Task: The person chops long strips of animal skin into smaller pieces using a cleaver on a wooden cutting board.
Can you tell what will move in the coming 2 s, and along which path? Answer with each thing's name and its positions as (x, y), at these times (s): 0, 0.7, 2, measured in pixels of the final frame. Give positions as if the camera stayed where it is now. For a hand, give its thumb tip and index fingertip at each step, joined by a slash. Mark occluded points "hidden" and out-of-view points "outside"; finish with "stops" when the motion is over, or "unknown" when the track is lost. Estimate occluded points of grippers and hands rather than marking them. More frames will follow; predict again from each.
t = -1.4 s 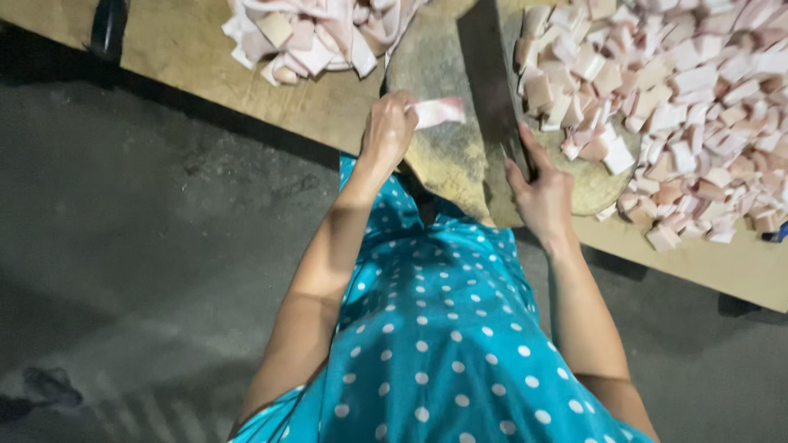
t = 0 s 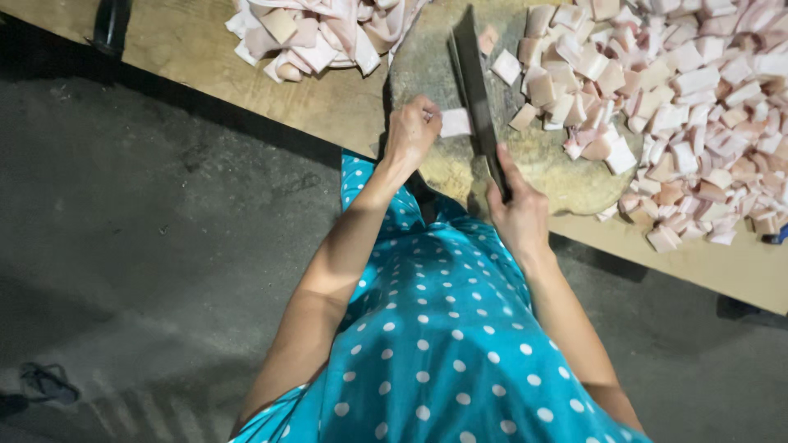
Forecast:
metal cleaver: (477, 94) (471, 86) (538, 76)
left hand: (437, 114)/(435, 111) (440, 111)/(437, 108) outside
right hand: (493, 181)/(504, 141) (495, 176)/(507, 137) (541, 167)/(565, 131)

